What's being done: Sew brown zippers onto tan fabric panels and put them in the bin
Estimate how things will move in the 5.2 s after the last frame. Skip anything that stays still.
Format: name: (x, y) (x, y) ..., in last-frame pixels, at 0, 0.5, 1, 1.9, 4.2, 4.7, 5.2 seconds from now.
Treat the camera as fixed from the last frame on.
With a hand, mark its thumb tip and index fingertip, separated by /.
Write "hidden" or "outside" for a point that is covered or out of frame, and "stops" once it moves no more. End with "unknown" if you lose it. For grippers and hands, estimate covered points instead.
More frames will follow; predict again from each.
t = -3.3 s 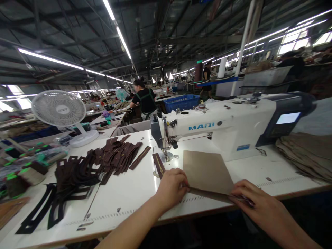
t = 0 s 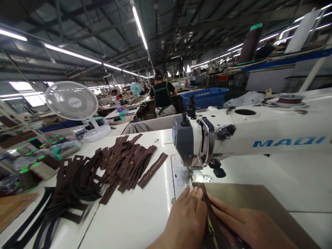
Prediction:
tan fabric panel: (249, 203) (257, 210) (261, 216) (263, 215) hidden hidden hidden
brown zipper: (210, 221) (216, 236) (215, 235) (213, 236) hidden hidden hidden
brown slotted zipper trim: hidden hidden hidden hidden hidden (82, 201) (121, 223)
metal thread snips: (241, 243) outside outside outside hidden hidden hidden
left hand: (203, 209)/(209, 204) (203, 218)/(208, 198) outside/(211, 202) outside/(210, 201) (113, 188)/(116, 180) (88, 191)/(91, 181) (154, 219)/(156, 214)
right hand: (226, 230)/(200, 202) (229, 228)/(201, 206) (230, 230)/(206, 202) (224, 242)/(206, 205) unknown

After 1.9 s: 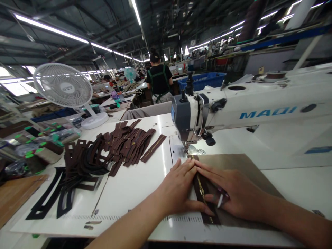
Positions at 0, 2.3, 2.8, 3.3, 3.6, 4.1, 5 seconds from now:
brown slotted zipper trim: hidden hidden (91, 176) (128, 189) (157, 198) (174, 239) (205, 183)
left hand: (214, 216)/(201, 167) (118, 164)/(120, 157) (95, 168)/(96, 160) (155, 182)/(157, 179) (165, 165)/(167, 162) outside/(170, 207) (193, 167)/(196, 163)

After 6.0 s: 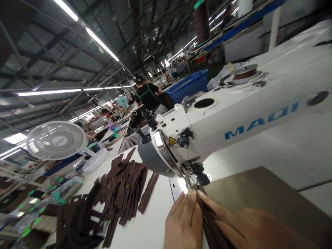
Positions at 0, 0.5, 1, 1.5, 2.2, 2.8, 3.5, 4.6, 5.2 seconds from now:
tan fabric panel: (254, 201) (263, 201) (254, 209) (250, 199) (239, 189) (249, 190) (241, 182) (251, 211) (230, 182)
brown zipper: (210, 225) (207, 219) (214, 241) (213, 233) (210, 223) (219, 232) (205, 208) (203, 215) (197, 195)
brown slotted zipper trim: (212, 221) (209, 216) (213, 234) (212, 226) (211, 216) (219, 224) (205, 200) (205, 210) (199, 190)
metal thread snips: hidden hidden outside outside (238, 244) (243, 245) (221, 215) outside (243, 248)
left hand: (197, 214)/(204, 202) (191, 211)/(201, 201) (204, 225)/(204, 208) (201, 213)/(202, 203) (198, 201)/(199, 195) (198, 202)/(200, 196) (195, 202)/(199, 197) (206, 236)/(212, 231) (201, 206)/(202, 201)
right hand: (229, 234)/(196, 210) (222, 225)/(204, 212) outside/(198, 221) outside/(195, 220) (229, 239)/(191, 204) (235, 241)/(198, 206) (216, 216)/(191, 193) outside (242, 236)/(196, 222)

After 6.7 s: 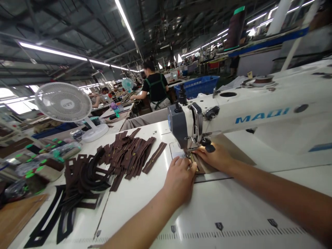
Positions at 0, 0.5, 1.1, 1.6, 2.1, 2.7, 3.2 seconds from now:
tan fabric panel: (226, 151) (220, 156) (222, 156) (222, 150) (219, 149) stops
brown zipper: (196, 160) (193, 161) (195, 165) (193, 158) (190, 157) stops
brown slotted zipper trim: (198, 159) (194, 159) (196, 163) (194, 158) (191, 156) stops
metal thread snips: (218, 184) (217, 192) (217, 192) (210, 182) (208, 173) (204, 173) (203, 170)
left hand: (194, 174)/(198, 166) (191, 170)/(194, 168) (195, 178)/(197, 174) (191, 171)/(194, 168) (189, 167)/(191, 168) (189, 165)/(190, 165) (189, 164)/(189, 164)

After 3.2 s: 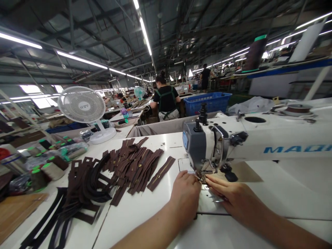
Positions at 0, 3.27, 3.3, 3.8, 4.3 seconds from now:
tan fabric panel: (239, 173) outside outside outside (251, 227)
brown zipper: (203, 179) (241, 208) (238, 208) (221, 203) (235, 194)
brown slotted zipper trim: (203, 178) (243, 207) (240, 208) (221, 204) (237, 195)
metal thread snips: (218, 199) (324, 246) (292, 246) (229, 220) (228, 181)
left hand: (201, 187)/(202, 188) (216, 230)/(210, 202) (215, 228)/(209, 203) (204, 198)/(205, 205) (211, 198)/(204, 193)
right hand: (222, 190)/(204, 181) (306, 232)/(282, 219) (291, 230)/(266, 217) (238, 212)/(224, 210) (224, 192)/(222, 193)

